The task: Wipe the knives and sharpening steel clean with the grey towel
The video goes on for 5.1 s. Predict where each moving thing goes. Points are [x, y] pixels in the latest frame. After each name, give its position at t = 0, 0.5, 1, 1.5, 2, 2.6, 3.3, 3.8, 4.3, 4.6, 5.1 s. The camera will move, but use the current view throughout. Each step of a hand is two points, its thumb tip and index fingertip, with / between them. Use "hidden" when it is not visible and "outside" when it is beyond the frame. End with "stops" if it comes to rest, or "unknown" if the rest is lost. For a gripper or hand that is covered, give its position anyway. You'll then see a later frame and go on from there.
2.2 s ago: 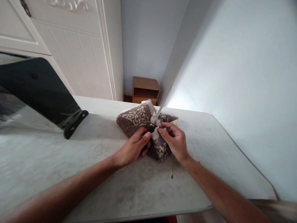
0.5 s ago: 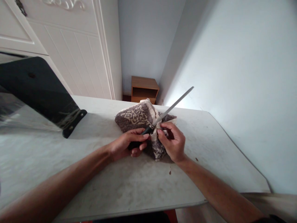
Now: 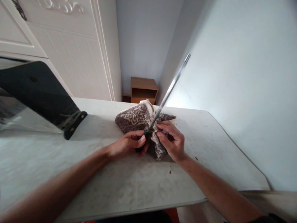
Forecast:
black-handled sharpening steel: [156, 117] [162, 131] [161, 129] [153, 119] [152, 120] [155, 120] [148, 117] [152, 120] [148, 118] [150, 120] [150, 121]
left hand: [149, 139]/[144, 145] [149, 140]/[149, 155] [146, 135]/[147, 153] [142, 128]/[143, 142] [145, 127]/[145, 140] [146, 128]/[145, 142] [141, 125]/[144, 138] [149, 134]/[146, 143] [145, 131]/[144, 138] [147, 133]/[144, 141] [148, 134]/[147, 142]
right hand: [158, 132]/[155, 128] [155, 139]/[149, 136] [157, 135]/[150, 130] [157, 134]/[152, 127] [160, 132]/[155, 125] [157, 134]/[151, 128] [162, 127]/[160, 122] [153, 132]/[152, 129] [157, 132]/[152, 127] [154, 133]/[151, 128] [153, 132]/[152, 130]

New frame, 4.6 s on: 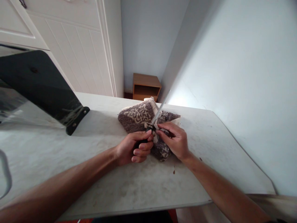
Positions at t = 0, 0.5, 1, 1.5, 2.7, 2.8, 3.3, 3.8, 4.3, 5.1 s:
black-handled sharpening steel: [155, 118] [155, 119] [150, 115] [154, 118] [150, 111] [150, 110] [147, 110] [149, 111] [154, 113] [149, 108]
left hand: [151, 132]/[149, 140] [153, 132]/[152, 141] [148, 126]/[145, 135] [154, 133]/[149, 142] [155, 134]/[145, 137] [155, 133]/[145, 136] [153, 129]/[142, 133] [154, 128]/[148, 136] [155, 131]/[152, 135] [151, 125]/[146, 132]
right hand: [158, 131]/[156, 126] [158, 130]/[157, 128] [157, 133]/[151, 129] [157, 131]/[159, 130] [162, 123]/[160, 126] [164, 121]/[159, 123] [165, 131]/[169, 125] [164, 138]/[169, 121] [164, 132]/[165, 116] [162, 140]/[154, 131]

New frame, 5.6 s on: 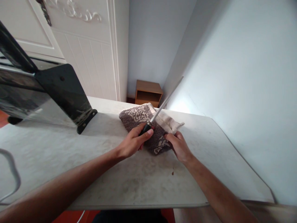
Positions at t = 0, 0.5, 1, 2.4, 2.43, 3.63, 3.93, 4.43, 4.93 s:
black-handled sharpening steel: [155, 116] [152, 111] [156, 119] [167, 128] [167, 128] [166, 129] [169, 124] stops
grey patterned towel: [151, 127] [152, 131] [150, 130] hidden hidden [156, 137] [155, 133] [152, 128] [150, 126]
left hand: [154, 130]/[153, 132] [147, 123]/[141, 135] [147, 135]/[149, 130] [159, 146]/[159, 145] [159, 147]/[159, 147] [157, 155]/[156, 155] [152, 140]/[150, 140] [155, 139]/[153, 130] [156, 142]/[157, 132]
right hand: [163, 134]/[161, 133] [163, 145]/[159, 135] [146, 147]/[149, 130] unknown

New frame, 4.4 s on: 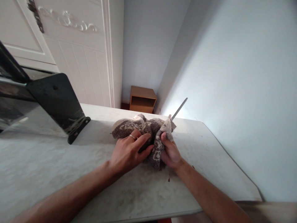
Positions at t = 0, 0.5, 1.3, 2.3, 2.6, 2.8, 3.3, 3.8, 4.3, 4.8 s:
black-handled sharpening steel: [163, 129] [164, 129] [163, 129] [159, 125] [159, 125] [158, 124] [155, 122] [152, 120] [154, 122] [160, 134]
left hand: [151, 146]/[149, 137] [152, 148]/[153, 138] [145, 148]/[144, 148] [148, 133]/[145, 143] [148, 133]/[143, 146] [149, 137]/[142, 147] [146, 134]/[140, 148] [142, 130]/[139, 145] [148, 138]/[140, 147] [153, 150]/[140, 156]
right hand: [163, 133]/[154, 131] [161, 137]/[153, 135] [151, 146]/[150, 137] [155, 140]/[152, 136] [155, 138]/[153, 133] [154, 138]/[154, 134] [154, 137]/[155, 135] [158, 131]/[157, 128] [162, 130]/[158, 127] [164, 127]/[159, 125]

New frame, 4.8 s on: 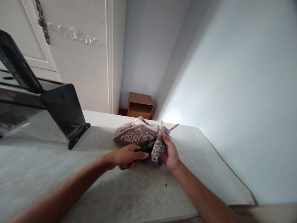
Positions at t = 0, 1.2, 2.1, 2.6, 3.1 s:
black-handled sharpening steel: [158, 139] [139, 135] [142, 136] [149, 132] [137, 133]
grey patterned towel: [145, 138] [158, 135] [159, 135] [159, 134] [153, 137]
left hand: [151, 154]/[139, 161] [122, 133]/[119, 134] [132, 136]/[126, 139] [136, 132]/[131, 124] [119, 116]/[122, 117]
right hand: [161, 133]/[156, 131] [177, 127]/[173, 126] [181, 126]/[173, 124] [177, 129]/[171, 128] [163, 132]/[157, 133]

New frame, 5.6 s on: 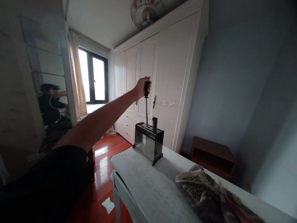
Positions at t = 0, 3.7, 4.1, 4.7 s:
black-handled sharpening steel: [147, 105] [148, 128] stops
left hand: [151, 77]/[149, 82] [149, 108]/[151, 113] [144, 109]/[144, 112] [152, 132]/[155, 131]

